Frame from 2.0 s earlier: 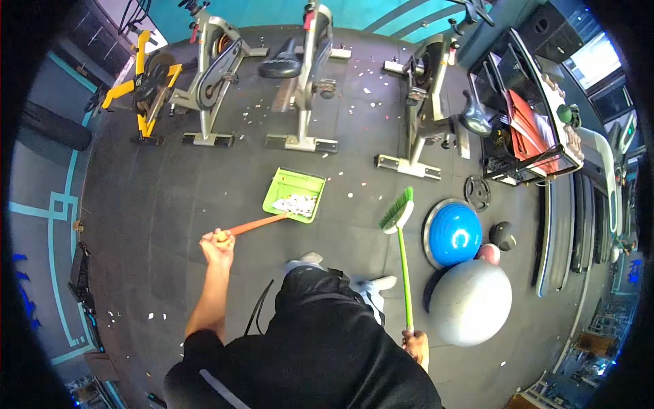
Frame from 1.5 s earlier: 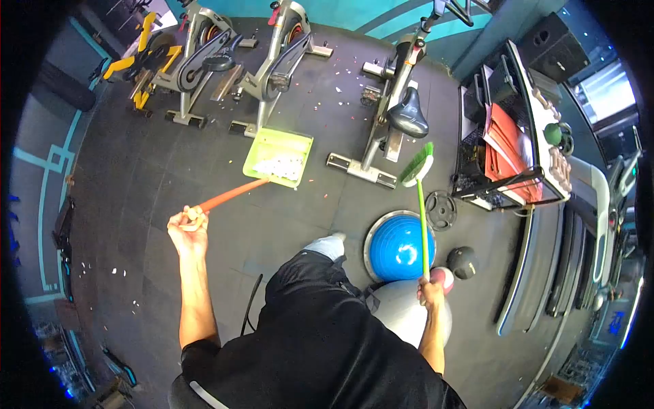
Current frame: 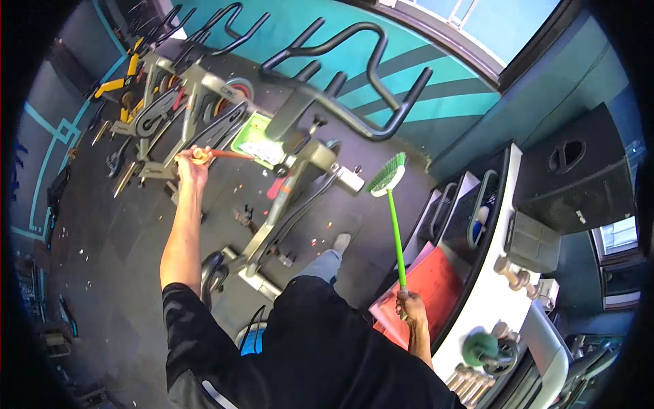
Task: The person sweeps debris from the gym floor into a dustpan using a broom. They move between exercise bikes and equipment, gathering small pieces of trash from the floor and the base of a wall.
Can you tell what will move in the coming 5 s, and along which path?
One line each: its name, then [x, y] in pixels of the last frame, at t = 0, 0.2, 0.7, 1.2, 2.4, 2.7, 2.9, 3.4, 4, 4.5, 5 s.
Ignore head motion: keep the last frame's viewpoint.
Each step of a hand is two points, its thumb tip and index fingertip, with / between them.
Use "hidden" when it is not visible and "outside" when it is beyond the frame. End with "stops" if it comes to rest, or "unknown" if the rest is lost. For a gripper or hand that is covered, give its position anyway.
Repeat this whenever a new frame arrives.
green dustpan with orange handle: [257, 141] [284, 111] [330, 75] [343, 40] [304, 5] [276, 6] [261, 5] [236, 9] [215, 20] [210, 20] [208, 21]
green broom: [395, 227] [415, 190] [438, 130] [414, 84] [325, 25] [298, 19] [279, 12] [236, 3] [221, 11] [210, 22] [213, 18]
left hand: [192, 148]/[196, 145] [216, 117]/[220, 116] [250, 38]/[253, 41] [285, 8]/[285, 12] [300, 8]/[298, 10] [280, 10]/[278, 12] [264, 8]/[262, 10] [232, 12]/[233, 15] [215, 20]/[217, 21] [211, 18]/[214, 22] [210, 19]/[215, 21]
right hand: [401, 292]/[398, 296] [426, 252]/[426, 259] [463, 173]/[465, 179] [457, 105]/[461, 110] [356, 32]/[360, 34] [328, 21]/[333, 23] [306, 14]/[311, 15] [253, 5]/[257, 7] [236, 9]/[239, 9] [223, 17]/[225, 18] [226, 10]/[227, 11]

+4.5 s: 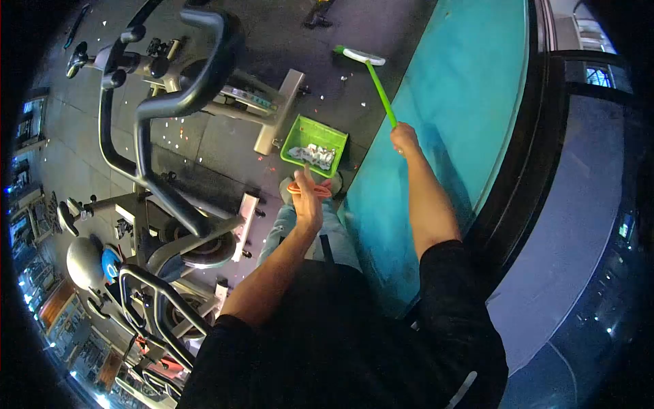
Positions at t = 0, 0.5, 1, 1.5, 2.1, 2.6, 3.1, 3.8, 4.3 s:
green dustpan with orange handle: [314, 146] [306, 145] [294, 153] [296, 160] [294, 163] [285, 165] [290, 175] [303, 228] [273, 296]
green broom: [379, 87] [379, 106] [349, 152] [372, 139] [360, 146] [339, 180] [327, 199] [369, 217] [350, 229]
left hand: [296, 173]/[307, 168] [297, 167]/[314, 169] [305, 172]/[313, 180] [308, 186]/[307, 186] [305, 185]/[303, 185] [302, 187]/[305, 186] [296, 195]/[296, 194] [247, 249]/[252, 249] [247, 313]/[251, 311]
right hand: [393, 132]/[394, 135] [404, 154]/[402, 157] [384, 194]/[384, 191] [386, 187]/[383, 193] [381, 202]/[379, 204] [376, 235]/[375, 238] [350, 249]/[349, 249] [365, 257]/[360, 257] [357, 263]/[355, 262]

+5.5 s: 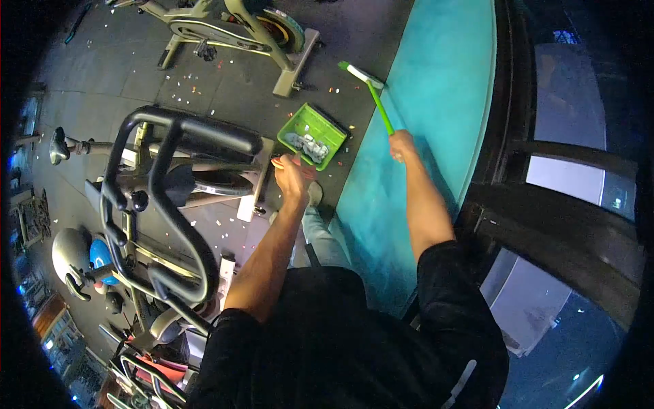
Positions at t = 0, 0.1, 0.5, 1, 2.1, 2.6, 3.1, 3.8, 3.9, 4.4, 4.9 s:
green dustpan with orange handle: [312, 137] [316, 130] [320, 121] [318, 125] [313, 149] [313, 154] [312, 161] [310, 179] [308, 179] [289, 210] [288, 250]
green broom: [377, 101] [372, 103] [372, 109] [345, 145] [361, 163] [332, 159] [288, 128] [321, 129] [324, 132] [343, 148] [341, 194]
left hand: [286, 156]/[299, 157] [292, 146]/[304, 151] [297, 124]/[305, 127] [298, 124]/[306, 130] [296, 147]/[304, 153] [268, 187]/[274, 189] [285, 202]/[291, 206] [289, 220]/[291, 220] [288, 219]/[291, 219] [286, 247]/[289, 246] [274, 280]/[280, 278]
right hand: [391, 139]/[390, 144] [387, 141]/[386, 146] [386, 152]/[385, 156] [365, 188]/[364, 189] [369, 211]/[366, 216] [374, 199]/[371, 196] [320, 152]/[321, 150] [359, 157]/[360, 156] [355, 158]/[356, 156] [375, 182]/[376, 182] [370, 221]/[372, 225]

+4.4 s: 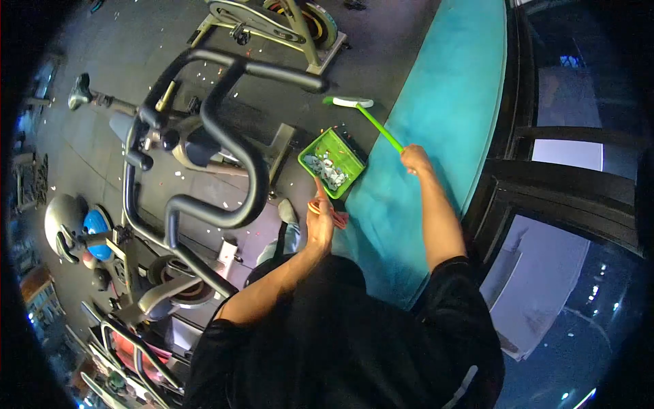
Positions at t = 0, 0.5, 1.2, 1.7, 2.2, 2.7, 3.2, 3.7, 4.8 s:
green dustpan with orange handle: [331, 164] [321, 208] [315, 221] [306, 204] [305, 205] [302, 206] [297, 208] [300, 211] [304, 209]
green broom: [377, 125] [370, 167] [378, 174] [370, 168] [361, 180] [367, 187] [356, 206] [344, 220] [357, 186]
left hand: [325, 199]/[325, 201] [301, 240]/[306, 240] [290, 228]/[297, 230] [291, 217]/[299, 224] [286, 215]/[295, 222] [280, 213]/[294, 220] stops
right hand: [403, 157]/[403, 159] [395, 196]/[396, 202] [397, 201]/[396, 203] [390, 198]/[389, 202] [380, 208]/[382, 212] [377, 224]/[374, 229] [369, 252]/[365, 254] [356, 270]/[352, 272] [366, 221]/[366, 224]

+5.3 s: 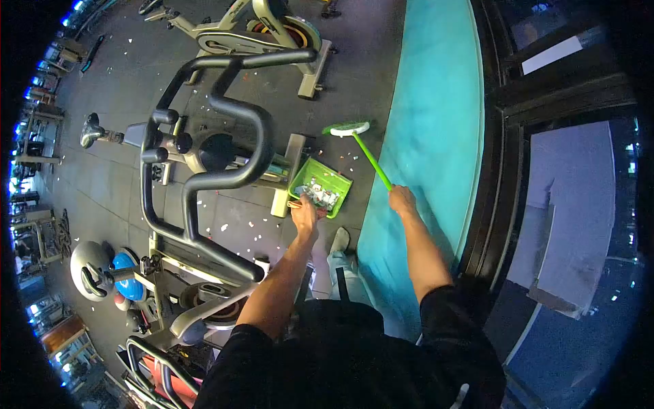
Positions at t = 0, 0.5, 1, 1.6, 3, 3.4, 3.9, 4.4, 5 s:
green dustpan with orange handle: [320, 188] [317, 186] [319, 188] [314, 194] [311, 206] [327, 187] [361, 128] [356, 136] [341, 148]
green broom: [370, 158] [380, 163] [389, 171] [369, 190] [378, 202] [389, 163] [396, 103] [402, 97] [394, 113]
left hand: [301, 193]/[312, 201] [300, 195]/[308, 205] [301, 193]/[310, 204] [301, 198]/[310, 205] [289, 212]/[302, 221] [291, 220]/[295, 223] [326, 161]/[331, 168] [319, 157]/[323, 165] [319, 166]/[328, 172]
right hand: [391, 193]/[393, 194] [401, 202]/[401, 206] [415, 204]/[417, 205] [392, 233]/[389, 239] [395, 260]/[393, 258] [397, 218]/[395, 219] [400, 135]/[399, 137] [412, 137]/[410, 140] [415, 148]/[415, 152]

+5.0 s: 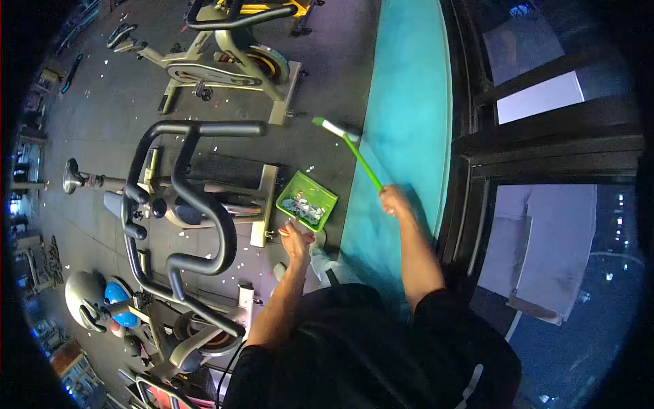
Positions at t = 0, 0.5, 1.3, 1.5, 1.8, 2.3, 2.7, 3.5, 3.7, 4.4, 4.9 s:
green dustpan with orange handle: [307, 201] [304, 197] [312, 201] [315, 203] [314, 207] [307, 213] [298, 221] [284, 241] [287, 235] [296, 234] [293, 234]
green broom: [360, 158] [348, 162] [359, 155] [369, 160] [368, 171] [352, 188] [356, 195] [353, 210] [346, 203] [355, 204] [348, 177]
left hand: [286, 222]/[295, 226] [291, 212]/[302, 218] [290, 214]/[299, 227] [288, 215]/[299, 228] [289, 217]/[297, 221] [286, 221]/[303, 229] [286, 232]/[297, 235] [292, 244]/[297, 247] [296, 235]/[303, 239] stops
right hand: [381, 194]/[381, 198] [372, 199]/[370, 200] [370, 197]/[371, 197] [372, 194]/[373, 196] [391, 190]/[390, 192] [374, 216]/[374, 217] [387, 229]/[388, 227] [372, 252]/[375, 245] [370, 232]/[372, 230] [389, 219]/[389, 218] [382, 205]/[382, 202]

